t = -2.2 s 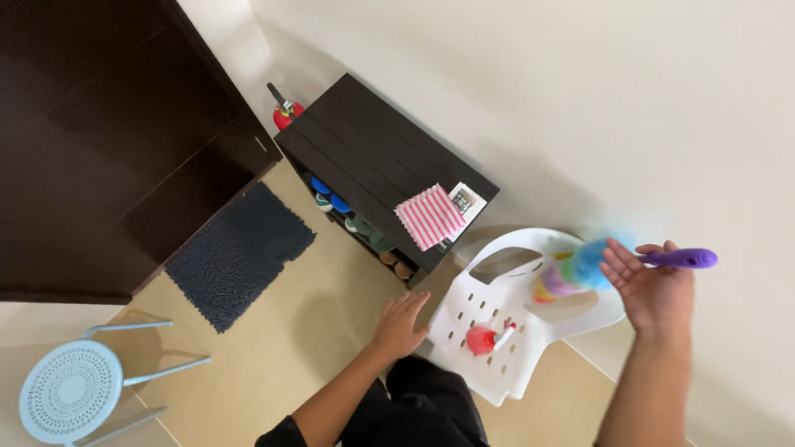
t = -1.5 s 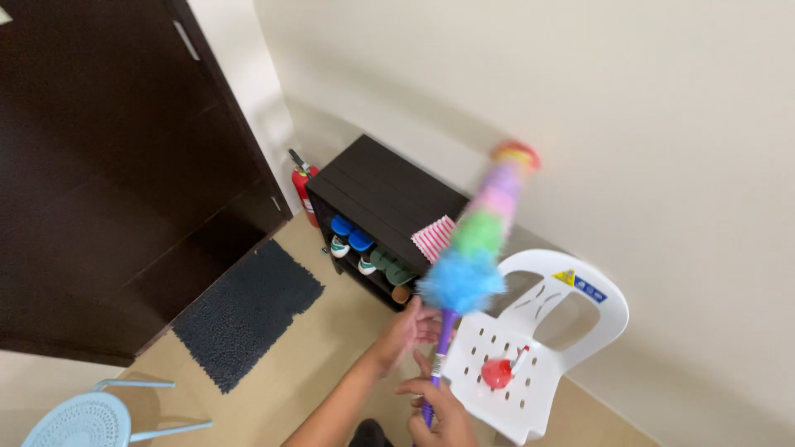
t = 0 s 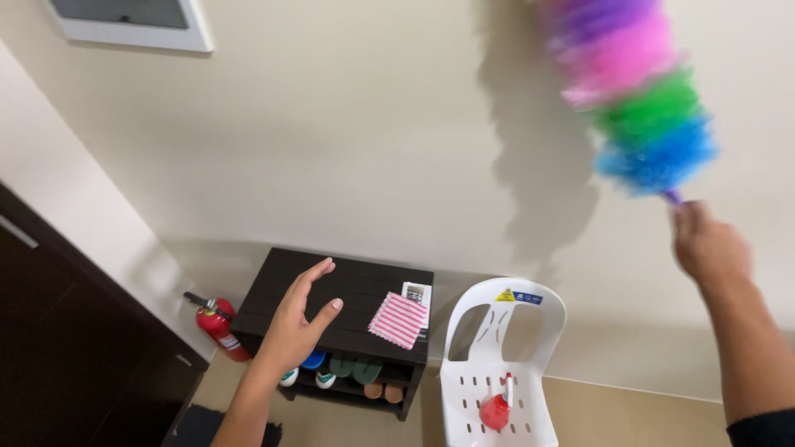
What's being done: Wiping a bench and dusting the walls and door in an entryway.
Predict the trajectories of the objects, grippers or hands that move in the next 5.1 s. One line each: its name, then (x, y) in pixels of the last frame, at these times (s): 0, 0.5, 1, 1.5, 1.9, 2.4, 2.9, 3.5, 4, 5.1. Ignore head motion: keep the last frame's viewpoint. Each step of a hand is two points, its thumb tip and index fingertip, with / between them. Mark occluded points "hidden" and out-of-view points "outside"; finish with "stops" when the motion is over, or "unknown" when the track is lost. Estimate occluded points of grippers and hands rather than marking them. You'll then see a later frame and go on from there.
rainbow feather duster with purple handle: (631, 82) (580, 128) (649, 154) (631, 156) (716, 176) (748, 201) (660, 89) (582, 89) (611, 107) (523, 152)
left hand: (338, 304)/(328, 261) (419, 244)/(412, 202) (480, 169)/(481, 127) (536, 84)/(530, 36) (540, 70)/(535, 34) (503, 67)/(500, 32) (492, 128)/(489, 99) (510, 63)/(504, 33) (511, 78)/(500, 46) (501, 89)/(488, 55)
right hand: (681, 215)/(693, 221) (654, 243)/(660, 247) (599, 238)/(595, 252) (587, 229)/(588, 233) (620, 241)/(617, 245) (624, 239)/(601, 256) (650, 182)/(641, 198) (595, 197)/(594, 215) (651, 198)/(658, 188) (614, 243)/(619, 223)

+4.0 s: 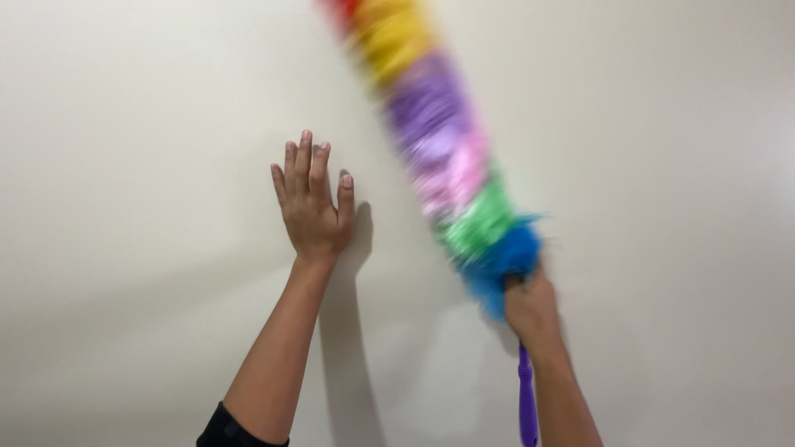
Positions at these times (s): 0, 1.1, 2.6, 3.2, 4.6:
rainbow feather duster with purple handle: (455, 183) (385, 228) (511, 351) (502, 285) (497, 275)
left hand: (346, 177)/(324, 145) (338, 191)/(311, 157) (401, 212)/(402, 184) (468, 252)/(456, 231) (512, 242)/(500, 213)
right hand: (513, 270)/(516, 254) (493, 311)/(492, 284) (464, 347)/(442, 345) (544, 324)/(541, 321) (580, 283)/(565, 266)

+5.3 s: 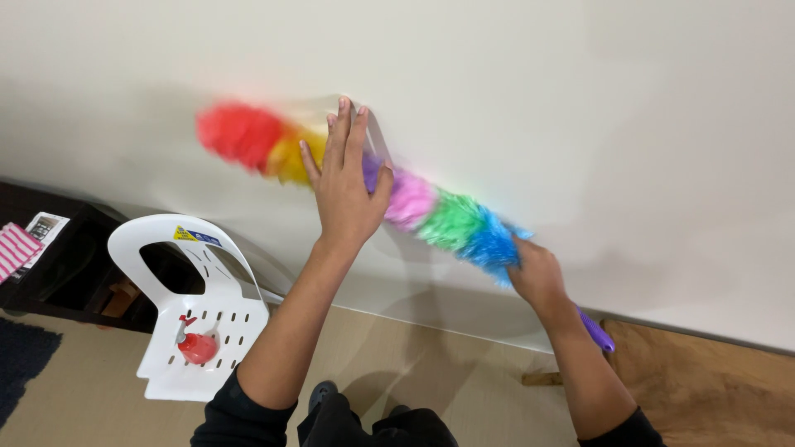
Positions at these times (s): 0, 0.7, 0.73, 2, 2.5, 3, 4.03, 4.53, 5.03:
rainbow feather duster with purple handle: (412, 204) (439, 180) (442, 193) (415, 139) (462, 70) (420, 69) (444, 47) (441, 78) (417, 72)
left hand: (382, 170)/(361, 111) (307, 187)/(272, 163) (306, 186)/(271, 162) (285, 182)/(267, 161) (416, 446)/outside (334, 232)/(332, 232) unknown
right hand: (510, 260)/(506, 234) (498, 259)/(498, 230) (497, 260)/(496, 234) (515, 207)/(520, 185) (529, 178)/(533, 163) (510, 157)/(510, 140) (545, 163)/(544, 141) (534, 166)/(539, 155) (514, 176)/(520, 169)

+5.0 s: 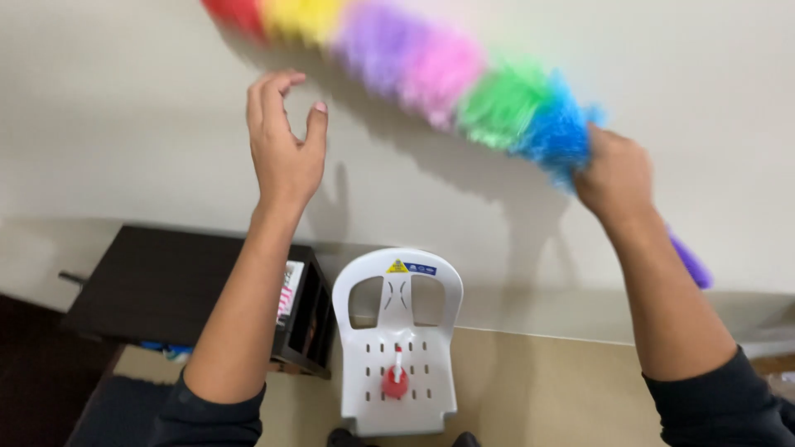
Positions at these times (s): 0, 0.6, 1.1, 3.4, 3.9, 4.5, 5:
rainbow feather duster with purple handle: (447, 77) (438, 134) (393, 128) (322, 71) (313, 72) (298, 74) (352, 98)
left hand: (316, 103)/(298, 76) (317, 74)/(288, 24) (314, 78)/(281, 30) unknown
right hand: (568, 152)/(571, 144) (535, 223)/(537, 212) (523, 189)/(526, 164) (451, 120)/(464, 131) (441, 131)/(447, 133) (432, 142)/(440, 145) (459, 174)/(463, 170)

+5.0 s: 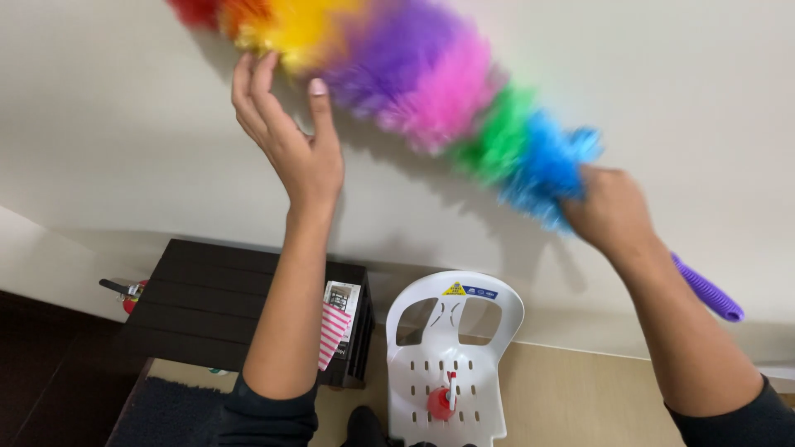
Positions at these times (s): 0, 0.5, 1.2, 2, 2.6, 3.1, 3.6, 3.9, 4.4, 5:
rainbow feather duster with purple handle: (450, 94) (407, 186) (444, 222) outside outside (375, 104) (346, 127) (308, 175) (224, 201) (237, 9)
left hand: (317, 86)/(276, 57) (240, 86)/(204, 63) (278, 97)/(232, 68) (304, 112)/(282, 85) (174, 68)/(149, 37) (178, 99)/(149, 72) (184, 134)/(169, 115) (126, 135)/(110, 118) (52, 144)/(27, 125) outside
right hand: (570, 186)/(574, 182) (542, 223)/(539, 204) (561, 224)/(551, 202) (629, 122)/(632, 127) (529, 107)/(536, 116) (478, 149)/(493, 152) (445, 163)/(455, 172) (408, 190)/(413, 181) (300, 194)/(306, 186) (302, 89)/(313, 105)

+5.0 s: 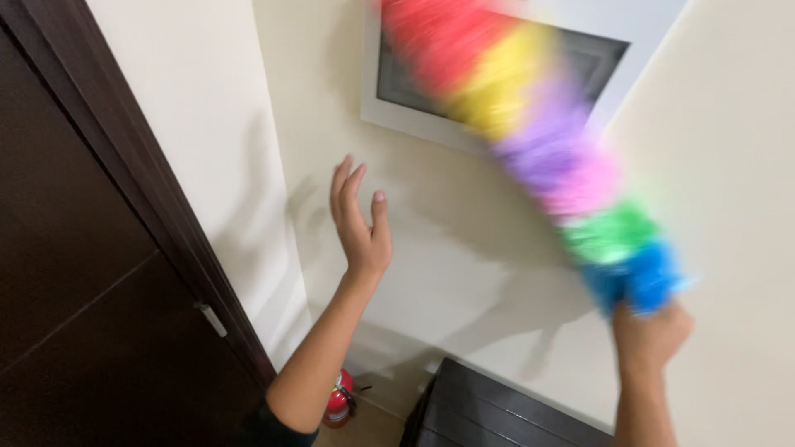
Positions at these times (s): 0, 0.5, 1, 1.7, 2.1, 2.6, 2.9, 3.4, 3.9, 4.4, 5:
rainbow feather duster with purple handle: (584, 186) (607, 127) (453, 145) (476, 186) (463, 142) (506, 71) (580, 45) outside (429, 50) (380, 242) (408, 300)
left hand: (380, 193)/(363, 166) (459, 137)/(437, 97) (404, 119)/(363, 77) (404, 115)/(380, 66) (346, 46)/(323, 14) (348, 40)/(325, 7) (321, 55)/(286, 14) (349, 77)/(314, 24) (294, 86)/(270, 58) (264, 139)/(252, 117) (292, 183)/(283, 160)
right hand: (636, 276)/(635, 289) (611, 241)/(600, 252) (448, 229)/(448, 231) (433, 241)/(431, 239) (476, 222)/(476, 225) (508, 186)/(506, 195) (550, 187)/(546, 195) (627, 144)/(635, 163) (564, 136)/(578, 150) (477, 280)/(485, 275) (491, 340)/(497, 330)

